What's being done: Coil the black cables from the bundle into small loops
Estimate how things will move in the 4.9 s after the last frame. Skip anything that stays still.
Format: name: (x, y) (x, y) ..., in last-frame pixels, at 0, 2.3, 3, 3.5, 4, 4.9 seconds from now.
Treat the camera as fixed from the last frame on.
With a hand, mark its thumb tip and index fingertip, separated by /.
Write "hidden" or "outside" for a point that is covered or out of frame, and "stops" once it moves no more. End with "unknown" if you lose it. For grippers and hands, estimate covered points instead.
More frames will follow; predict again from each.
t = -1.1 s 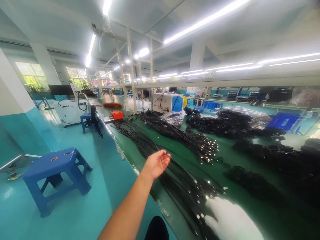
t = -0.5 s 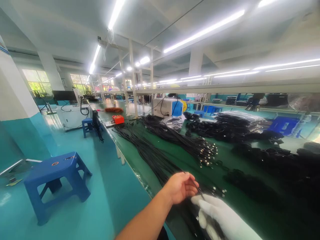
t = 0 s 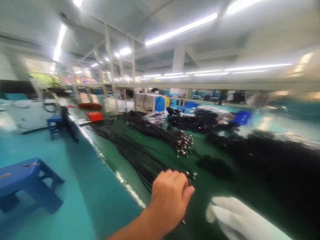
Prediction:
black cable: (206, 201) (263, 219) (240, 220) (229, 237) (235, 211) (230, 207)

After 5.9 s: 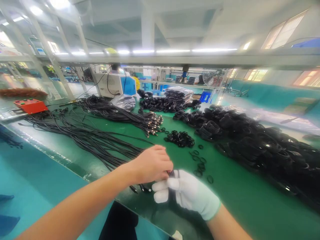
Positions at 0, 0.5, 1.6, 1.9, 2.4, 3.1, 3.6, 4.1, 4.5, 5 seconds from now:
black cable: (172, 187) (169, 191) (167, 192) (169, 192) (170, 199) (168, 177) (167, 180) (167, 178) (169, 176) (168, 180)
left hand: (170, 175)/(167, 175) (166, 174)/(165, 174) (162, 187)/(166, 186) (164, 187)/(174, 183) (169, 196)/(176, 191) (161, 171)/(171, 174) (163, 172)/(165, 171) (162, 171)/(165, 168) (164, 186)/(165, 180) (159, 170)/(163, 164)
right hand: (168, 182)/(156, 179) (168, 183)/(160, 185) (164, 209)/(162, 227) (167, 215)/(166, 228) (146, 174)/(134, 196) (160, 194)/(155, 174) (161, 183)/(154, 178) (160, 179)/(157, 179) (166, 168)/(161, 172) (164, 175)/(158, 177)

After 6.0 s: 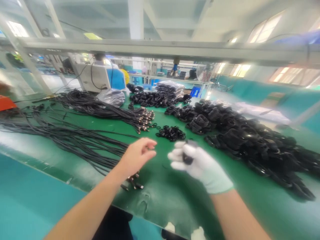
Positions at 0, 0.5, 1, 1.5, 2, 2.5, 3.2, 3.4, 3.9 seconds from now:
black cable: (189, 153) (212, 148) (187, 154) (186, 164) (184, 160) (169, 166) (184, 164) (180, 162) (172, 162)
small black elastic band: hidden hidden (174, 156) (170, 170) (164, 169) (172, 174) hidden hidden hidden
left hand: (155, 153)/(157, 146) (188, 165)/(191, 167) (174, 153)/(171, 158) (163, 160)/(160, 165) (161, 175)/(167, 163) (172, 187)/(174, 165) (168, 161)/(169, 164) (171, 154)/(172, 150) (166, 153)/(173, 150)
right hand: (184, 149)/(178, 148) (210, 138)/(205, 137) (178, 152)/(181, 147) (192, 173)/(178, 167) (179, 155)/(175, 154) (165, 180)/(168, 151) (179, 181)/(172, 157) (176, 177)/(169, 155) (185, 147)/(164, 157)

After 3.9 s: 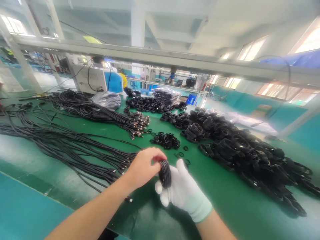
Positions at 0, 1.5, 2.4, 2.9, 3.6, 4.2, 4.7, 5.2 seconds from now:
black cable: (165, 173) (157, 174) (161, 175) (156, 177) (156, 189) (156, 178) (160, 170) (159, 169)
left hand: (159, 164)/(167, 161) (149, 171)/(158, 165) (153, 172)/(163, 161) (155, 167)/(161, 161) (147, 157)/(150, 157) (150, 171)/(154, 171) (153, 163)/(155, 160) (160, 172)/(157, 174)
right hand: (179, 158)/(157, 168) (155, 188)/(152, 170) (166, 169)/(151, 174) (157, 177)/(155, 163) (168, 170)/(165, 167) (160, 184)/(157, 163) (158, 181)/(155, 163) (157, 182)/(157, 162)

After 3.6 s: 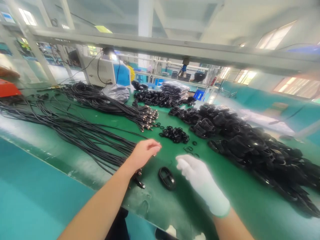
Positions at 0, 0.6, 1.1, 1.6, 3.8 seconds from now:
black cable: (167, 178) (166, 168) (173, 160) (172, 160) (187, 112)
left hand: (159, 148)/(161, 148) (161, 162)/(164, 162) (164, 154)/(167, 151) (172, 162)/(169, 164) (157, 161)/(163, 161)
right hand: (179, 161)/(176, 159) (170, 174)/(167, 154) (172, 170)/(167, 153) (170, 171)/(169, 153) (185, 116)/(187, 113)

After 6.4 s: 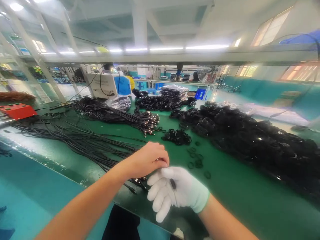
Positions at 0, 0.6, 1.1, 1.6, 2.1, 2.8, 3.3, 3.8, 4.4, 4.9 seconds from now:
black cable: (171, 180) (183, 156) (199, 181) (177, 176) (188, 172) (182, 178) (176, 183) (183, 174) (171, 193) (175, 174)
left hand: (167, 163)/(167, 170) (163, 150)/(167, 153) unknown
right hand: (162, 171)/(151, 185) (197, 154)/(189, 167) (213, 137)/(214, 144) (181, 175)/(159, 175) (195, 154)/(190, 158) (191, 171)/(181, 169) (172, 172)/(163, 168) (186, 162)/(173, 160) (170, 185)/(163, 185) (177, 159)/(169, 153)

